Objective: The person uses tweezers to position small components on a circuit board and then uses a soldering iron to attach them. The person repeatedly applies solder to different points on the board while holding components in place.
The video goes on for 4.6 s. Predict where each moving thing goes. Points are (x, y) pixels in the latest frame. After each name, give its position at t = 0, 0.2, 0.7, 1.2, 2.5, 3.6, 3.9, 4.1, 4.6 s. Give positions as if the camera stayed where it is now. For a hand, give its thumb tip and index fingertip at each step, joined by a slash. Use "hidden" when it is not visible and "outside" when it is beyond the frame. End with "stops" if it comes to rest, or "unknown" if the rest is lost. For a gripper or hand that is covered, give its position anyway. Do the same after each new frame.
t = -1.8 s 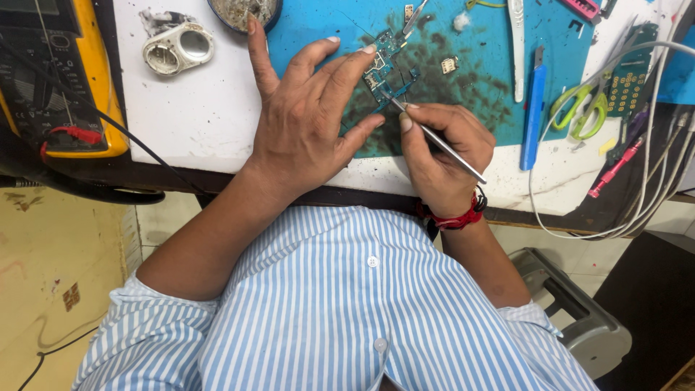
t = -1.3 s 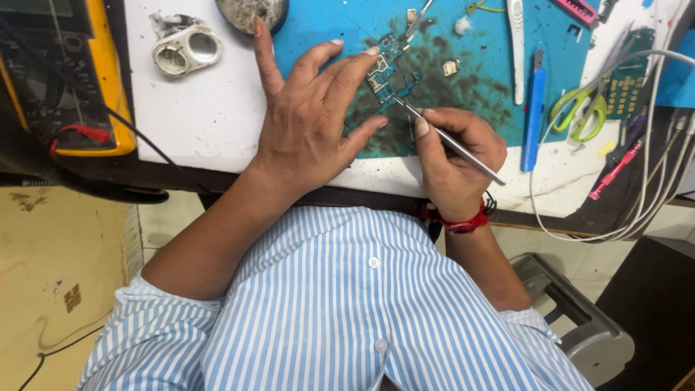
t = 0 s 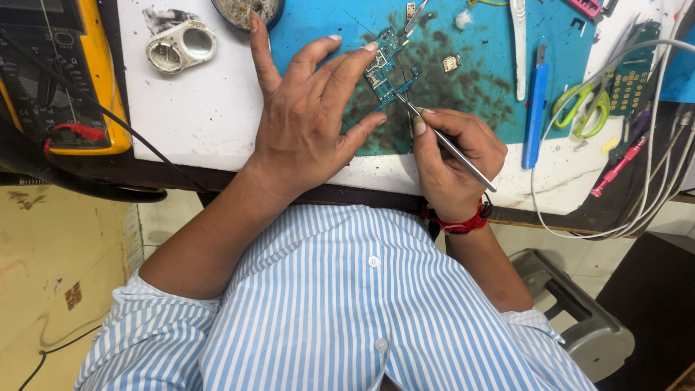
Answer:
metal tweezers: (446, 142) (446, 143) (439, 146) (438, 147) (493, 53) stops
soldering iron: hidden hidden hidden hidden hidden (526, 97) (503, 160) (450, 169) (446, 168)
left hand: (380, 120)/(365, 51) (379, 120)/(365, 51) (380, 121)/(365, 52) (379, 120)/(364, 52) (358, 109)/(337, 53) (448, 303)/(471, 222) (391, 237)/(412, 214) (377, 120)/(366, 102) (380, 122)/(368, 109)
right hand: (422, 121)/(426, 115) (420, 120)/(425, 114) (414, 128)/(420, 121) (412, 127)/(417, 121) (425, 129)/(463, 91) (499, 46)/(527, 25) (487, 120)/(505, 109) (426, 144)/(437, 129) (411, 136)/(424, 129)

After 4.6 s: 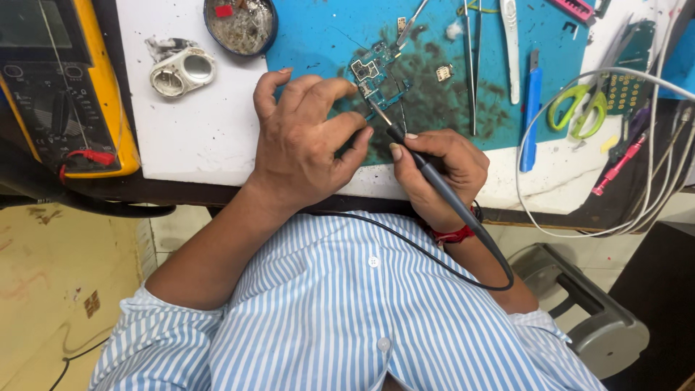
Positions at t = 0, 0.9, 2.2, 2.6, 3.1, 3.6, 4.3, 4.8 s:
left hand: (367, 135)/(355, 122) (359, 135)/(350, 125) (354, 132)/(349, 96) stops

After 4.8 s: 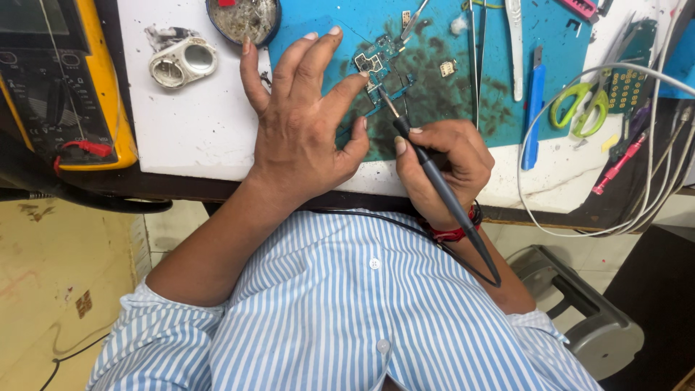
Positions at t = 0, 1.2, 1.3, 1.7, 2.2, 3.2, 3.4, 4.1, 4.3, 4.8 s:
soldering iron: (432, 173) (428, 177) (432, 173) (432, 176) (459, 168) (438, 166) (437, 164) stops
left hand: (359, 124)/(355, 87) (359, 123)/(352, 87) (358, 123)/(352, 87) (358, 122)/(353, 87) (367, 124)/(349, 72) (361, 123)/(348, 109) stops
right hand: (402, 140)/(415, 133) (398, 142)/(410, 135) (399, 141)/(411, 134) (398, 143)/(410, 136) (433, 131)/(444, 115) (402, 133)/(412, 127) (402, 132)/(412, 124) (399, 133)/(409, 125) stops

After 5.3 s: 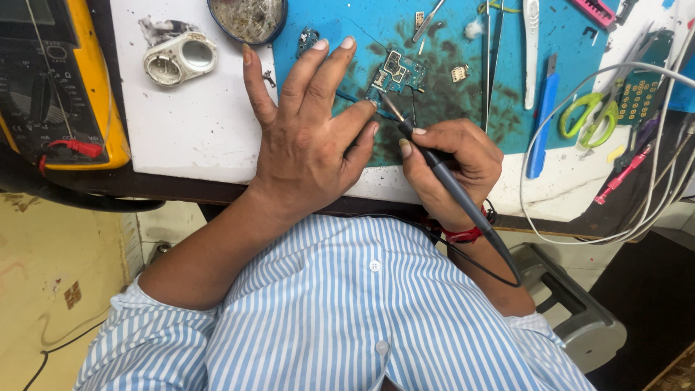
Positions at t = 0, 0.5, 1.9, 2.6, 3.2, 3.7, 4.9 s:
soldering iron: (444, 175) (443, 172) (443, 174) (454, 168) (461, 161) (462, 169) (447, 181)
left hand: (372, 128)/(359, 117) (372, 128)/(361, 116) (374, 129)/(357, 115) (369, 129)/(355, 110) (396, 128)/(364, 80) (367, 123)/(358, 89) unknown
right hand: (407, 145)/(415, 135) (406, 144)/(415, 132) (405, 145)/(414, 131) (416, 140)/(433, 125) (436, 137)/(452, 118) (433, 138)/(448, 121) (412, 145)/(423, 140)

